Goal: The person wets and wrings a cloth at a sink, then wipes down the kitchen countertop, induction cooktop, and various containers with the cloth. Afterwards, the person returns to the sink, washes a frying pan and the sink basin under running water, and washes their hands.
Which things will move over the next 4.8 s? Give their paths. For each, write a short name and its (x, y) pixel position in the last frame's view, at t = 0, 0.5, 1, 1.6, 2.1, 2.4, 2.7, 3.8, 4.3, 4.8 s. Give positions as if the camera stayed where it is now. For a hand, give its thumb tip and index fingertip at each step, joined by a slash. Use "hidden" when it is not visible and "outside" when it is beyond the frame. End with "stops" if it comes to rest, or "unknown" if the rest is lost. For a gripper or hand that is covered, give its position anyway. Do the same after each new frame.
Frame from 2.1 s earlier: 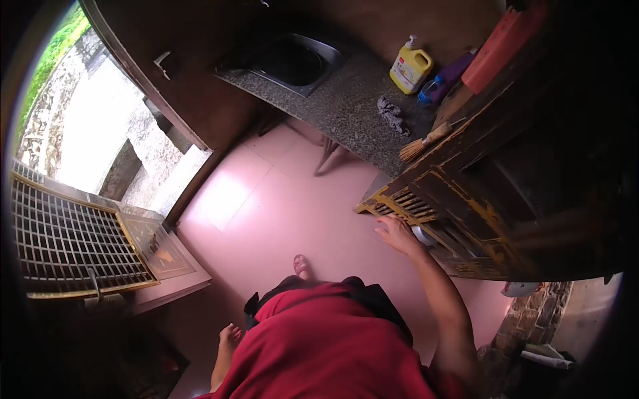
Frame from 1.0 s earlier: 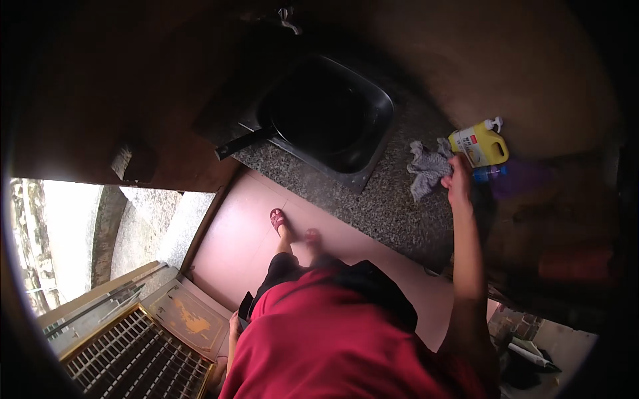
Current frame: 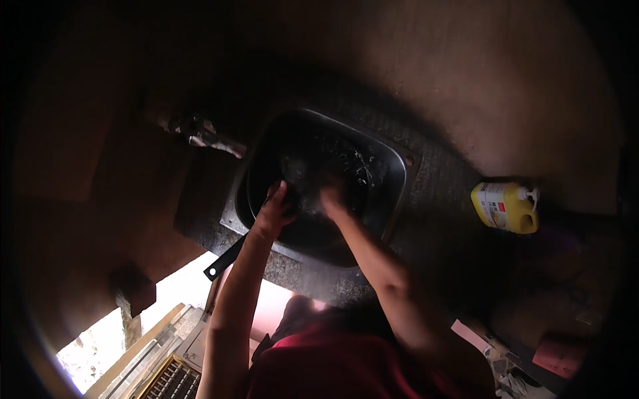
grey knitted cloth: (308, 198) (309, 182) (310, 187) (325, 196) (334, 211) (320, 195) (324, 203) (459, 173) (430, 140) (308, 82)
left hand: (280, 185)/(291, 188) (279, 169)/(300, 170) (286, 181)/(315, 186) (288, 189)/(322, 178) (337, 211)/(338, 209) (334, 204)/(301, 182) (319, 207)/(316, 181) (386, 111)/(394, 120) (329, 225)/(321, 212) (267, 297)/(264, 295)
right hand: (317, 184)/(314, 177) (319, 158)/(315, 159) (307, 196)/(312, 187) (343, 180)/(315, 167) (309, 166)/(305, 173) (312, 161)/(310, 178) (331, 172)/(322, 187) (484, 189)/(491, 181) (393, 153)/(401, 138) (287, 92)/(286, 86)

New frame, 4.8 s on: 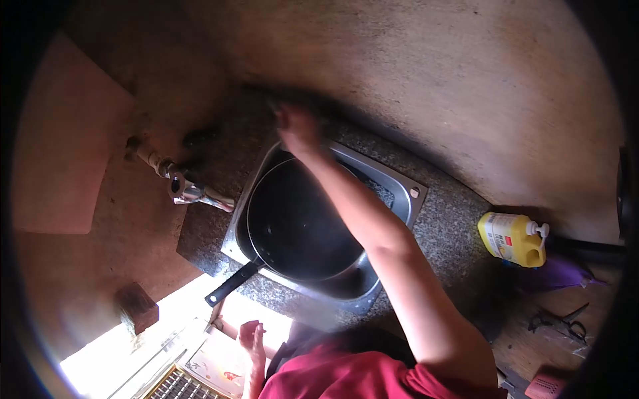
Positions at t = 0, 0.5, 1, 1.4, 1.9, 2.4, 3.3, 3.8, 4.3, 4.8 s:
grey knitted cloth: (300, 112) (314, 123) (451, 200) (425, 285) (418, 248) (423, 315) (339, 315) (216, 259) (251, 297) (388, 330)
left hand: (259, 326)/(257, 324) (247, 330)/(245, 328) (249, 325)/(247, 322) (255, 325)/(254, 322) (257, 327)/(255, 322) (262, 324)/(261, 318) (199, 288)/(209, 287) (197, 288)/(205, 295) (198, 288)/(206, 299) (223, 314)/(231, 323)
right hand: (280, 119)/(279, 111) (301, 139)/(295, 119) (447, 211)/(452, 192) (411, 297)/(414, 286) (404, 259)/(404, 254) (402, 334)/(405, 324) (319, 345)/(312, 325) (187, 267)/(182, 246) (248, 305)/(237, 287) (381, 344)/(379, 335)

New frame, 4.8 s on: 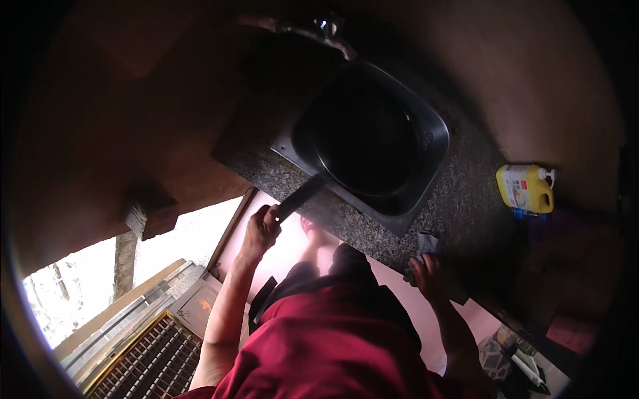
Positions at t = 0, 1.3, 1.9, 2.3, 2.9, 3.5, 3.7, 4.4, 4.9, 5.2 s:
grey knitted cloth: (426, 251) hidden (413, 77) (472, 182) (374, 140) (357, 129) (368, 131) (391, 127) stops
left hand: (273, 206)/(277, 221) (248, 260)/(258, 263) (262, 234)/(266, 238) (249, 244)/(252, 245) (356, 148)/(348, 144) (347, 112)/(362, 118) (344, 115)/(355, 123) (378, 104)/(397, 115) (401, 144)/(392, 127) (376, 111)/(398, 121)
right hand: (418, 268)/(417, 257) (331, 41)/(325, 32) (414, 82)/(408, 68) (479, 181)/(478, 179) (394, 135)/(399, 131) (370, 115)/(373, 108) (390, 111)/(397, 107) (396, 99)/(390, 94) (387, 117)/(384, 108) (391, 115)/(395, 110)

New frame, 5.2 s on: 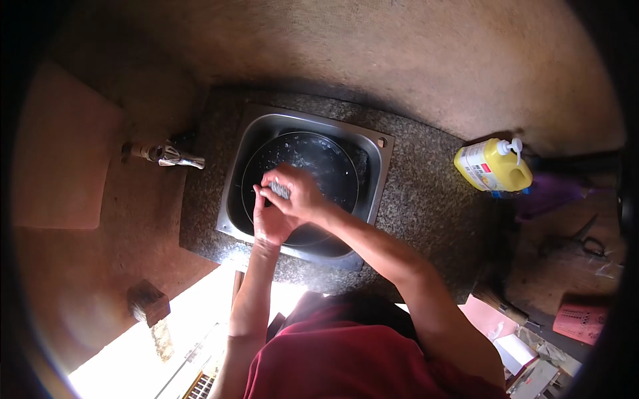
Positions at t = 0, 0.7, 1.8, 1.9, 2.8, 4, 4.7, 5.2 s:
grey knitted cloth: (279, 191) (297, 197) (434, 309) (425, 335) (363, 383) (362, 384) (475, 391) outside
black frying pan: (301, 190) (301, 190) (298, 184) (298, 183) (306, 203) hidden hidden hidden
left hand: (261, 186)/(292, 178) (319, 231)/(327, 227) (271, 263)/(266, 259) (270, 263)/(266, 261) (261, 303)/(258, 300) (431, 314)/(432, 303) (472, 391)/(477, 387) outside
right hand: (267, 190)/(268, 183) (252, 178)/(281, 194) (442, 299)/(437, 300) (442, 327)/(434, 333) (384, 377)/(375, 380) (377, 381)/(375, 380) (470, 398)/(474, 395) outside

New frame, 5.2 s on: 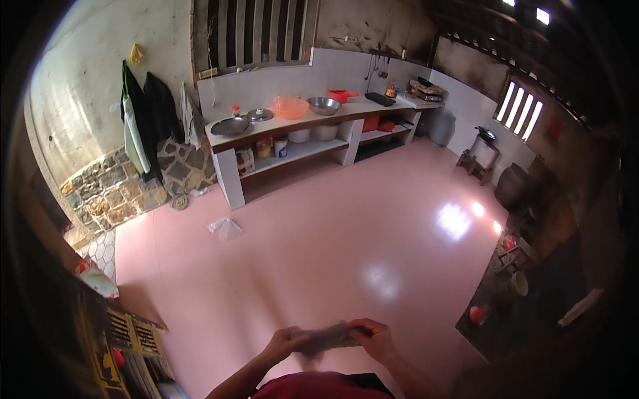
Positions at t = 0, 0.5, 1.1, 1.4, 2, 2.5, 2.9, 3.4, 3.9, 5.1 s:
grey knitted cloth: (326, 338) (278, 226) (299, 150) (301, 126) (303, 119) (307, 116) (320, 105) (317, 105) (322, 106) (339, 97)
orange plastic colander: (290, 107) (290, 107) (290, 107) (290, 107) (290, 107) (297, 103) (307, 95) (306, 95) (323, 97) (330, 90)
left hand: (305, 337)/(306, 337) (263, 223)/(268, 217) (294, 145)/(299, 146) (295, 120)/(297, 120) (296, 109)/(301, 116) (299, 111)/(300, 113) (311, 102)/(310, 106) (308, 102)/(308, 106) (318, 102)/(320, 104) (332, 94)/(334, 95)
right hand: (349, 334)/(348, 326) (323, 214)/(321, 209) (386, 245)/(389, 246) (378, 176)/(378, 176) (359, 138)/(360, 139) (322, 93)/(321, 93) (303, 98)/(302, 98) (314, 87)/(315, 87) (366, 96)/(365, 96) (342, 97)/(342, 100)

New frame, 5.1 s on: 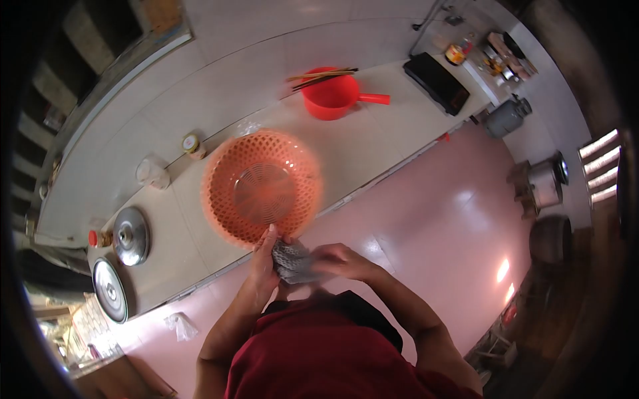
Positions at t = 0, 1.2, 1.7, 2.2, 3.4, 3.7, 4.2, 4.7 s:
grey knitted cloth: (297, 262) (335, 156) (221, 204) (165, 252) (239, 224) (317, 154) (319, 128) (318, 122)
orange plastic colander: (263, 189) (186, 272) (183, 363) (187, 364) (176, 306) (192, 263) (191, 244) (190, 246)
stainless steel basin: (263, 191) (187, 272) (184, 361) (188, 362) (174, 302) hidden hidden hidden
left hand: (272, 226)/(280, 233) (198, 333)/(200, 326) (222, 393)/(218, 387) (224, 390)/(222, 384) (195, 347)/(197, 339) (205, 308)/(206, 297) (207, 283)/(213, 272) (251, 306)/(266, 307)
right hand: (311, 268)/(311, 266) (318, 161)/(328, 151) (205, 220)/(208, 210) (162, 273)/(160, 263) (248, 238)/(251, 235) (315, 156)/(319, 152) (308, 137)/(309, 126) (309, 130)/(313, 118)

